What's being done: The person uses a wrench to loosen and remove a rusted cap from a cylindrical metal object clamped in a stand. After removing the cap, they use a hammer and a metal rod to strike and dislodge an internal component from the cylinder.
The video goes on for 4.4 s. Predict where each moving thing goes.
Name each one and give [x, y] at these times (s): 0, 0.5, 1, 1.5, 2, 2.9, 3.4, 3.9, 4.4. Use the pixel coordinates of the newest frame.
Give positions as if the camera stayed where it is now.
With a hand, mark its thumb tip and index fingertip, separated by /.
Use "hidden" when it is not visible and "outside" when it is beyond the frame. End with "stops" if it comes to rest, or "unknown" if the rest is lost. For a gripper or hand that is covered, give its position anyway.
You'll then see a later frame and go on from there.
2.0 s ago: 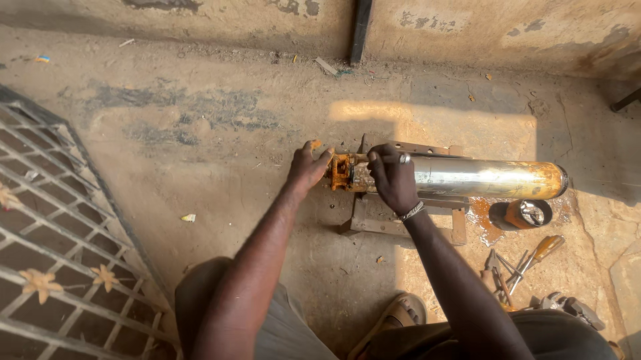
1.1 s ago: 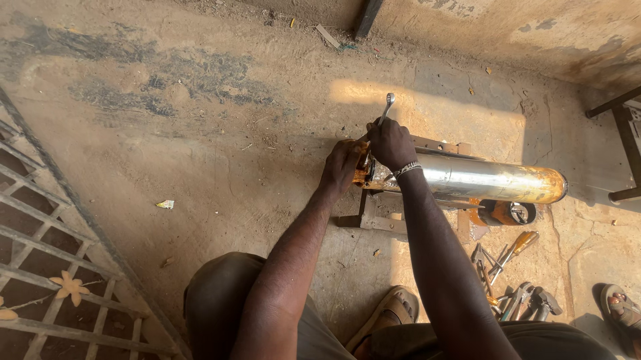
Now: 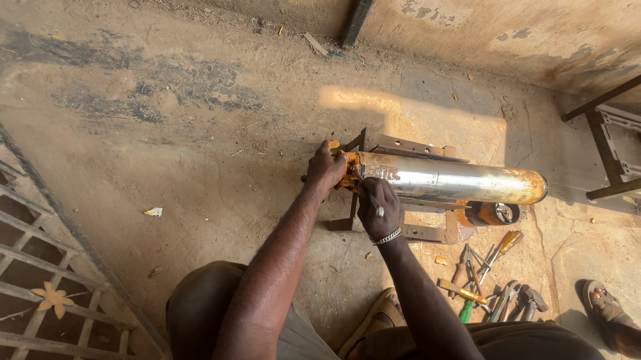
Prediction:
silver combination wrench: [376, 203] [369, 125] [377, 189] [383, 183] [388, 181] [379, 151] [383, 145] [378, 159] [379, 167]
right hand: [362, 181]/[366, 182] [357, 125]/[360, 137] [359, 166]/[362, 164] [366, 167]/[368, 166] [371, 163]/[370, 164] [366, 147]/[366, 148] [371, 140]/[375, 134] [359, 148]/[361, 150] [361, 147]/[363, 149]

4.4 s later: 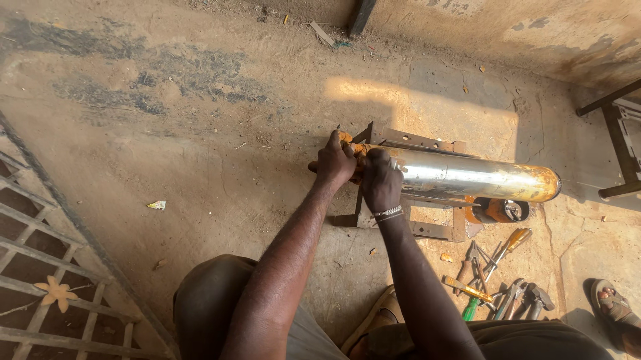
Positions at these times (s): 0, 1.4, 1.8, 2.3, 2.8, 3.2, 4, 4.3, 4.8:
silver combination wrench: [387, 163] [388, 177] [402, 159] [404, 151] [400, 166] [391, 129] [390, 162] [409, 131] [380, 117]
right hand: [368, 142]/[370, 144] [367, 152]/[369, 153] [385, 140]/[383, 143] [386, 134]/[384, 138] [379, 147]/[379, 149] [373, 131]/[375, 135] [366, 149]/[370, 151] [390, 121]/[388, 131] [365, 126]/[369, 134]

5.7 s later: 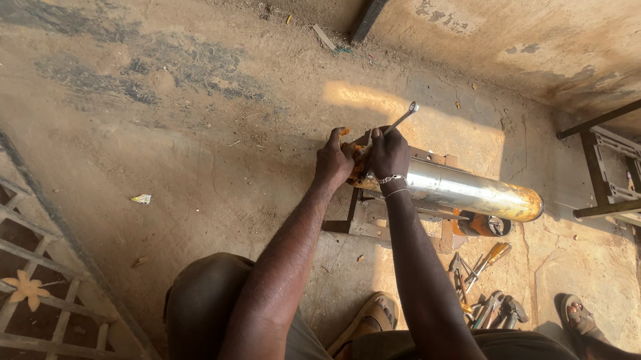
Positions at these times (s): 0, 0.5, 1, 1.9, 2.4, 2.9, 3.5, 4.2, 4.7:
silver combination wrench: [393, 127] [388, 139] [381, 174] [382, 122] [383, 164] [384, 181] [389, 173] [380, 177] [393, 165]
left hand: [350, 146]/[340, 129] [349, 144]/[342, 127] [349, 144]/[344, 125] [352, 145]/[346, 121] [352, 145]/[345, 117] [354, 145]/[343, 116] stops
right hand: [374, 129]/[378, 135] [376, 138]/[372, 143] [364, 165]/[365, 166] [367, 128]/[368, 135] [369, 150]/[368, 153] [369, 166]/[367, 166] [377, 160]/[374, 160] [366, 166]/[365, 165] [378, 156]/[375, 156]

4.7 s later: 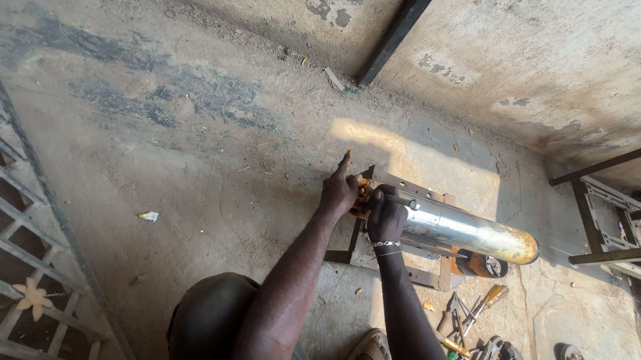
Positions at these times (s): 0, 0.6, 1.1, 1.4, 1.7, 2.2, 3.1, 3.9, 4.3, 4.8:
silver combination wrench: [395, 199] [394, 194] [391, 172] [396, 168] [397, 209] [405, 192] [389, 166] [395, 201] [383, 217] [390, 202]
right hand: [381, 189]/[378, 190] [380, 185]/[378, 187] [378, 169]/[377, 175] [382, 169]/[379, 175] [384, 195]/[380, 195] [391, 177]/[385, 180] [375, 169]/[373, 173] [384, 183]/[380, 184] [373, 190]/[371, 191] [375, 194]/[375, 193]

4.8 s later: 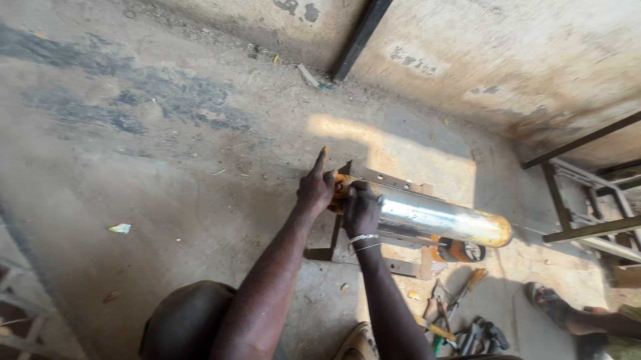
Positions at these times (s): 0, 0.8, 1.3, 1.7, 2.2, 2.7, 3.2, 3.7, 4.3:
silver combination wrench: [369, 196] [367, 188] [366, 200] [394, 173] [406, 182] [403, 182] stops
rusty orange end cap: [340, 192] [338, 193] [338, 194] [334, 192] [320, 191] [311, 188] stops
rust-stained steel cylinder: [430, 214] [430, 214] [430, 214] [430, 214] [435, 215] [441, 217] stops
left hand: [336, 172]/[324, 147] [331, 175]/[320, 150] [333, 174]/[323, 149] [336, 178]/[306, 150] [323, 183]/[293, 165] [314, 187]/[280, 175] [318, 187]/[278, 178] [320, 183]/[289, 179] [316, 181]/[277, 178]
right hand: [353, 189]/[353, 188] [351, 178]/[350, 179] [353, 183]/[350, 186] [383, 159]/[376, 163] [395, 171]/[389, 176] [393, 171]/[387, 175] [392, 170]/[385, 174] [389, 170]/[384, 175] [387, 171]/[383, 173]

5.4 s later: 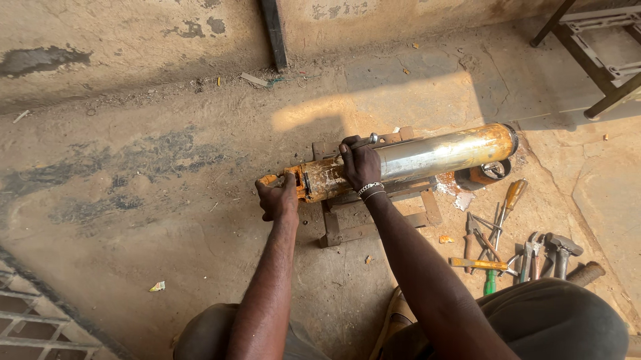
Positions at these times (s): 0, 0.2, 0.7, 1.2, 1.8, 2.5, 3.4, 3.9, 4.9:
silver combination wrench: [359, 144] [360, 144] [369, 141] [370, 142] [372, 135] [370, 138] [368, 141] [368, 140] [407, 115]
rusty orange end cap: [293, 183] [293, 183] [299, 183] [238, 203] [288, 223] [291, 219] [293, 225] [291, 238] [284, 236]
left hand: [293, 173]/[257, 184] [286, 171]/[255, 176] [305, 179]/[294, 167] [238, 196]/[228, 187] [295, 212]/[266, 207] [268, 201]/[294, 208] [300, 244]/[290, 199] [294, 263]/[278, 213] [277, 231]/[267, 212]
right hand: [340, 137]/[341, 143] [343, 138]/[344, 141] [350, 136]/[350, 141] [351, 137]/[352, 144] [352, 129]/[352, 137] [351, 135]/[350, 145] [352, 139]/[352, 146] [350, 139]/[351, 146] [387, 114]/[387, 129]

